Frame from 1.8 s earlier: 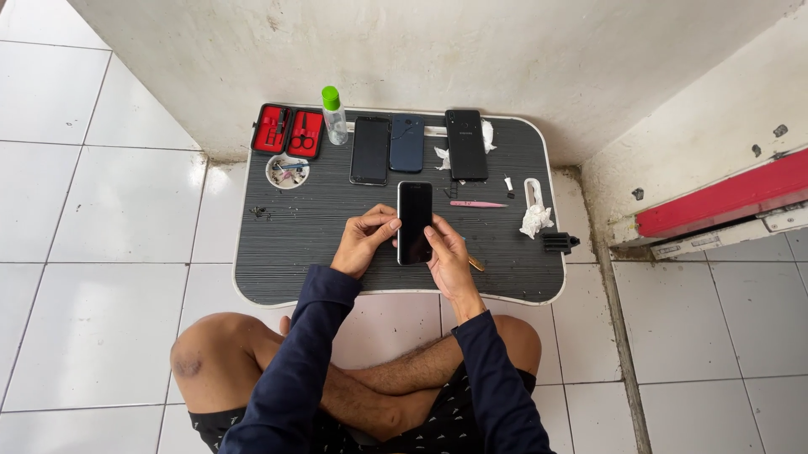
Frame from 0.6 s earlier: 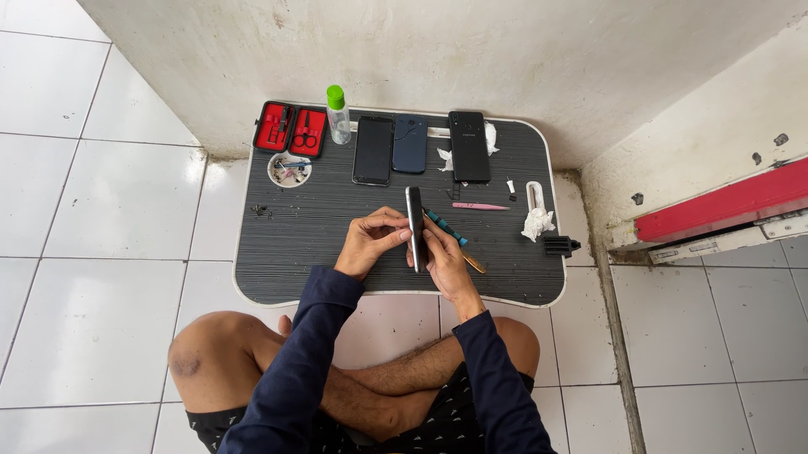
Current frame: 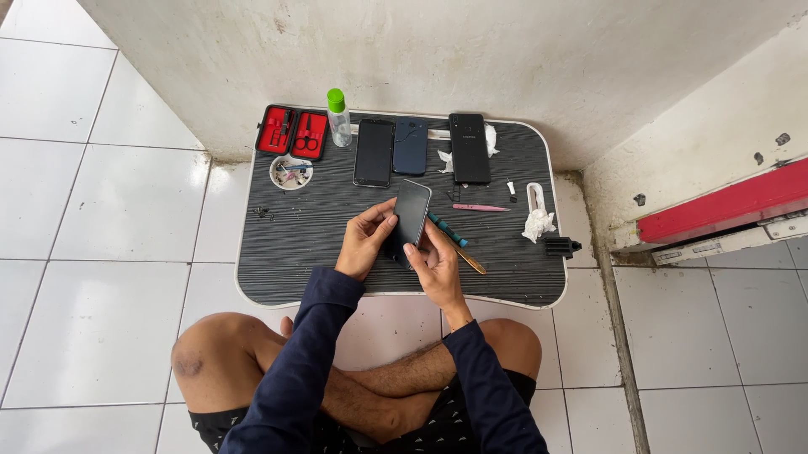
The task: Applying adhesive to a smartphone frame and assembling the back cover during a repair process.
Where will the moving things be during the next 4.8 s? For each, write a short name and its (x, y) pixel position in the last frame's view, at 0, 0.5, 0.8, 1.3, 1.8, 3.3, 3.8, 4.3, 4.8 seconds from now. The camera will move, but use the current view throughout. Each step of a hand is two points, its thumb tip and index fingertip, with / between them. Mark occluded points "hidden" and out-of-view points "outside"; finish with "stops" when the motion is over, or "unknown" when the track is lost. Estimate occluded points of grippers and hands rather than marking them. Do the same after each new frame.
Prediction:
left hand: (397, 216)/(400, 200) (405, 224)/(403, 201) (408, 228)/(403, 203) (409, 222)/(402, 208) (409, 214)/(381, 192) (380, 209)/(398, 223) (376, 206)/(407, 196) (381, 207)/(412, 207) (390, 216)/(409, 196)
right hand: (406, 246)/(416, 213) (400, 248)/(414, 212) (400, 249)/(413, 209) (392, 264)/(413, 212) (395, 250)/(403, 220) (421, 238)/(410, 225) (416, 246)/(406, 232) (407, 257)/(402, 243) (408, 259)/(405, 245)

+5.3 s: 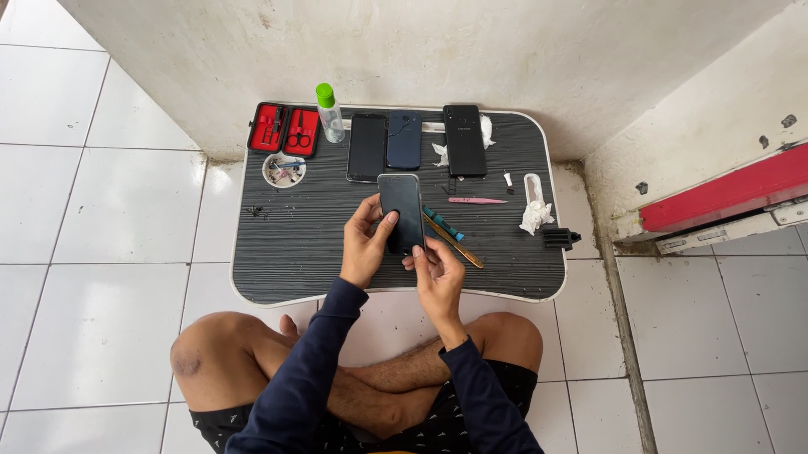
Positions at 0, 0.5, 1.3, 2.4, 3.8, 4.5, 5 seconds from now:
silver iPhone with black screen: (401, 214) (416, 224) (506, 152) (499, 148) stops
silver phone with yellow sticker: (366, 148) (366, 148) (362, 152) (361, 177) (404, 238) (406, 230) (403, 226)
left hand: (394, 215)/(392, 195) (410, 226)/(408, 216) (384, 181)/(342, 157) (351, 199)/(341, 189) (382, 233)/(379, 231) (384, 237)/(380, 232) (392, 244)/(384, 234)
right hand: (418, 249)/(414, 240) (415, 247)/(410, 238) (515, 165)/(519, 161) (506, 157)/(526, 145) (415, 242)/(403, 235) (426, 236)/(406, 229) (429, 211)/(409, 207)

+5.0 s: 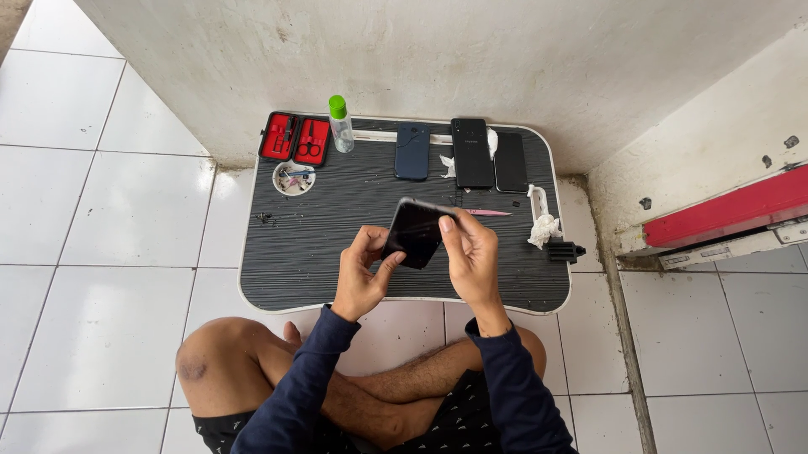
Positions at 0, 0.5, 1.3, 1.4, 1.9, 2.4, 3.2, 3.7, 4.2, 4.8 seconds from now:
silver phone with yellow sticker: (415, 233) (409, 223) (394, 218) (396, 220) (388, 217) (384, 226) (386, 239) (380, 232) stops
left hand: (402, 250)/(395, 241) (398, 244)/(391, 234) (398, 228)/(411, 227) (394, 229)/(401, 215) (383, 223)/(400, 221) (370, 219)/(385, 220) (379, 234)/(407, 223) (372, 224)/(396, 215) (367, 223)/(395, 217) (366, 223)/(391, 219)
right hand: (441, 220)/(422, 215) (421, 234)/(419, 210) (409, 245)/(406, 214) (411, 246)/(407, 218) (386, 265)/(395, 233) (394, 265)/(396, 259) (371, 280)/(388, 277) (378, 270)/(387, 267) (371, 273)/(381, 270) (504, 204)/(508, 202)

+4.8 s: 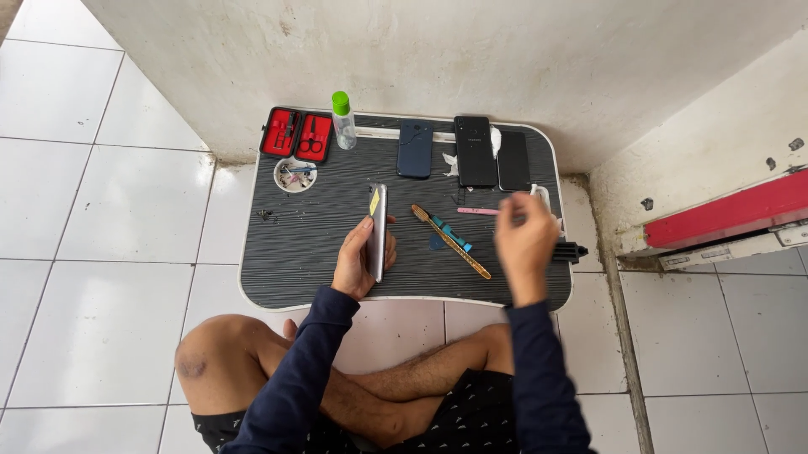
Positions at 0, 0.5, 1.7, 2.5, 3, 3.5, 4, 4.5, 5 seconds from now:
silver phone with yellow sticker: (376, 232) (378, 233) (394, 236) stops
SIM ejector pin with white tab: (534, 189) (536, 186) (430, 224) (426, 221) (426, 222) (428, 219) (430, 220) (495, 225) (496, 226)
left hand: (368, 220)/(393, 217) (369, 221)/(394, 219) (389, 226)/(394, 225) (391, 228)/(394, 227) (395, 230)/(398, 224) stops
right hand: (507, 202)/(511, 201) (535, 195)/(534, 183) (433, 226)/(427, 221) (428, 224)/(425, 221) (428, 223)/(425, 222) (428, 220)/(425, 221) (436, 219)/(431, 220) (496, 229)/(497, 226) (505, 225)/(505, 220)

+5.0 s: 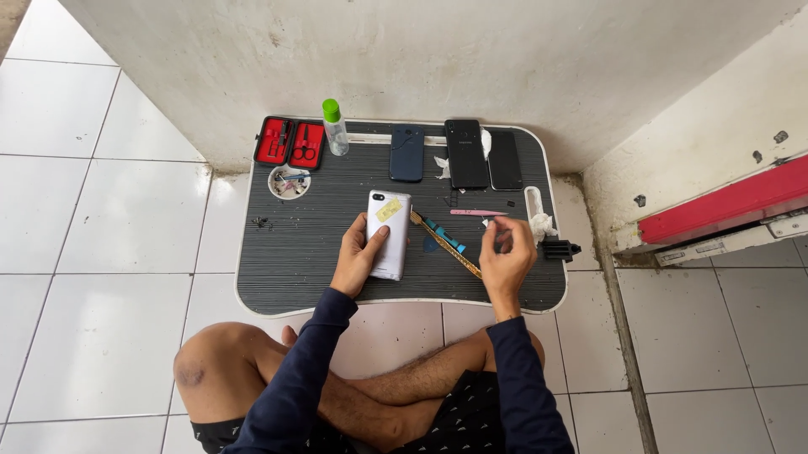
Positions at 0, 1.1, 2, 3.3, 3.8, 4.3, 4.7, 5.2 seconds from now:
silver phone with yellow sticker: (388, 235) (380, 220) (381, 220) (379, 219) (379, 217) (372, 216) (343, 221) (313, 224)
small SIM card tray: hidden hidden hidden hidden (398, 250) (401, 253) (401, 243) (337, 202)
left hand: (388, 226)/(389, 223) (379, 218)/(382, 215) (382, 217)/(380, 214) (379, 216)/(376, 212) (377, 215)/(379, 214) (372, 212)/(368, 206) (340, 215)/(344, 217) (307, 222)/(310, 222)
right hand: (493, 222)/(494, 217) (404, 244)/(399, 240) (403, 252)/(401, 253) (400, 247)/(400, 248) (403, 246)/(403, 249) (413, 249)/(413, 254) (412, 243)/(408, 246) (346, 202)/(347, 199)

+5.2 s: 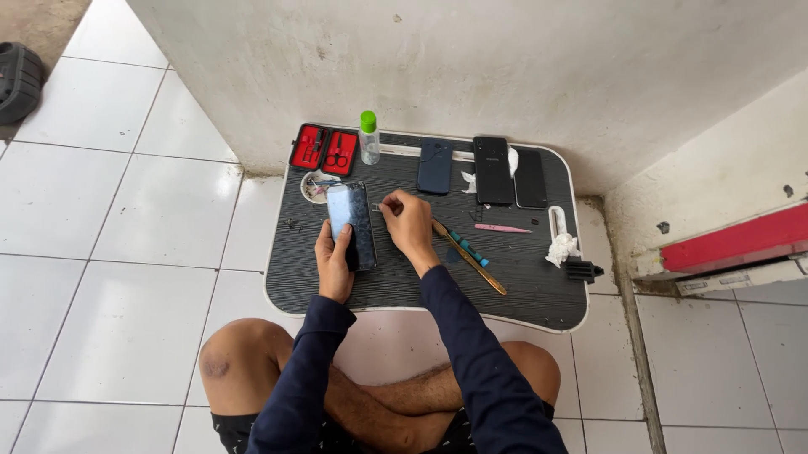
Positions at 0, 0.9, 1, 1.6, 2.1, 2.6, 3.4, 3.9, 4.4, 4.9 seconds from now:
silver phone with yellow sticker: (352, 226) (380, 226) (400, 228) (422, 247) (426, 256) (441, 253) (412, 234) (420, 234) (431, 238) (433, 238)
left hand: (348, 223)/(349, 223) (378, 218)/(376, 214) (394, 222)/(399, 220) (408, 249)/(405, 238) (411, 255)/(406, 248) (425, 264)/(414, 261) (390, 223)/(439, 244) (420, 239)/(420, 220) (443, 255)/(418, 204) (449, 257)/(412, 211)
right hand: (382, 208)/(383, 205) (409, 256)/(405, 256) (405, 266)/(407, 262) (449, 256)/(446, 248) (450, 261)/(452, 251) (468, 251)/(471, 242) (450, 263)/(445, 252) (436, 269)/(435, 255) (450, 271)/(449, 258) (454, 271)/(452, 258)

